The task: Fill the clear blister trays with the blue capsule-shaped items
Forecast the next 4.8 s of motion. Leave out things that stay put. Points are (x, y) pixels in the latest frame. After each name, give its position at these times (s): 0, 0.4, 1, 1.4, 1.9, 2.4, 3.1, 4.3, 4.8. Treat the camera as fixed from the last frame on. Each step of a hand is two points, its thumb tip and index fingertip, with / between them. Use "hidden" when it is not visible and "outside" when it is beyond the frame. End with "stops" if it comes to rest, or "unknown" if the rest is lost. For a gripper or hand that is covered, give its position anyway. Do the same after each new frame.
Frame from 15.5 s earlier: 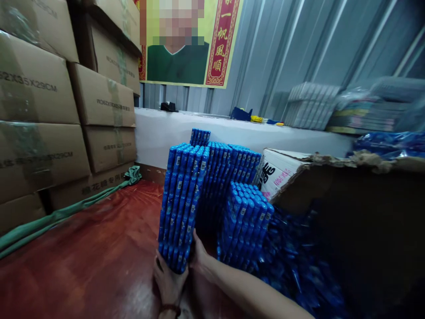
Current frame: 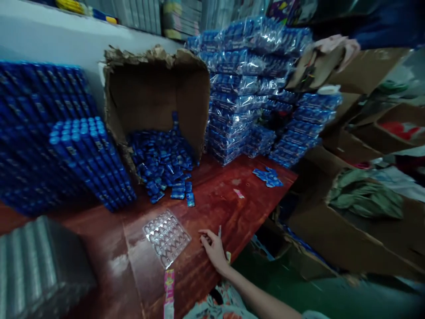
clear blister tray: (167, 237) (167, 237) (167, 237) (167, 237) (167, 237) (167, 237) (167, 237) (167, 264) (173, 255)
heap of loose blue capsules: (161, 164) (161, 164) (161, 164) (161, 164) (165, 165) (167, 166) (167, 172) (165, 168) (165, 168)
right hand: (202, 236)/(197, 232) (201, 240)/(196, 237) (197, 214)/(199, 204) (177, 194)/(178, 185) (183, 140)/(185, 138) (174, 158)/(176, 155) (177, 172)/(176, 167) (224, 266)/(218, 249) (230, 258)/(236, 270)

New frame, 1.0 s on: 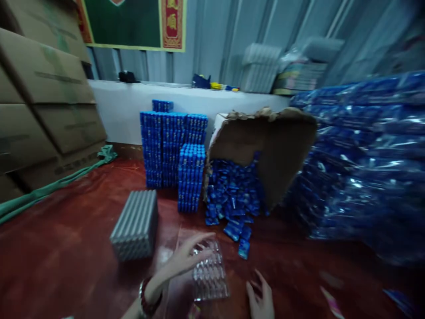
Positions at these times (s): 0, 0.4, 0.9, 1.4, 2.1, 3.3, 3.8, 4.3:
clear blister tray: (209, 271) (209, 271) (209, 271) (209, 271) (209, 271) (190, 299) (200, 296) (203, 305)
blue capsule: hidden hidden hidden hidden hidden (245, 265) (245, 265) (244, 276)
left hand: (205, 245)/(206, 232) (225, 210)/(225, 200) (218, 190)/(213, 181) (223, 191)/(222, 186) (226, 209)/(229, 205) (195, 264)/(188, 251) (198, 273)/(192, 246) (197, 312)/(204, 294)
right hand: (248, 272)/(254, 263) (233, 231)/(236, 222) (259, 179)/(261, 178) (242, 193)/(245, 191) (241, 208)/(242, 202) outside outside (251, 287)/(241, 264)

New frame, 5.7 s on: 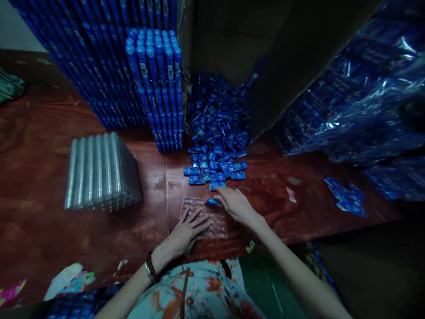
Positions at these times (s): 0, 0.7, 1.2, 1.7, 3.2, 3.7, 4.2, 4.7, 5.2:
blue capsule: (217, 185) (200, 197) (200, 197) (200, 197) (201, 198) stops
blue capsule: hidden (216, 177) (216, 177) (219, 179) (212, 207) (212, 207) (213, 204) (213, 205) (212, 208)
blue capsule: hidden hidden hidden hidden (196, 182) (180, 194) (199, 205) (200, 204) (201, 203)
blue capsule: hidden hidden hidden hidden (206, 173) (237, 211) (219, 214) (214, 214) (210, 214)
left hand: (199, 235)/(212, 222) (201, 234)/(212, 223) (202, 236)/(213, 223) (200, 234)/(211, 221) (195, 185)/(198, 182) (181, 199)/(180, 192) (192, 209)/(198, 203) (205, 212)/(208, 211) (194, 171)/(190, 164)
right hand: (217, 196)/(214, 193) (207, 200)/(200, 193) (198, 203)/(193, 202) (224, 184)/(220, 177) (207, 177)/(207, 165) (236, 214)/(240, 201) (225, 221)/(222, 211) (216, 218)/(205, 215) (222, 177)/(217, 166)

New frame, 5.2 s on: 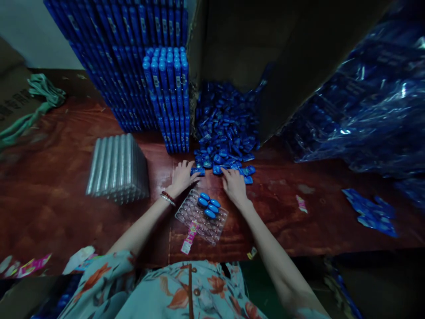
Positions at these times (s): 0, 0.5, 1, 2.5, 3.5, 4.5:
blue capsule: (215, 203) (215, 203) (216, 196) (213, 196) stops
blue capsule: (198, 172) (177, 203) (200, 205) stops
blue capsule: (219, 169) (243, 209) (211, 216) stops
blue capsule: hidden hidden hidden hidden (200, 167) (194, 214)
blue capsule: hidden hidden hidden hidden (240, 180) (204, 221)
left hand: (198, 172)/(195, 165) (172, 205)/(177, 195) (192, 213)/(203, 207) (199, 209)/(206, 204) (204, 171)/(201, 168) (192, 216)/(196, 212)
right hand: (225, 179)/(221, 169) (248, 212)/(247, 204) (224, 225)/(212, 215) (213, 218)/(203, 212) (238, 186)/(240, 176) (214, 224)/(205, 219)

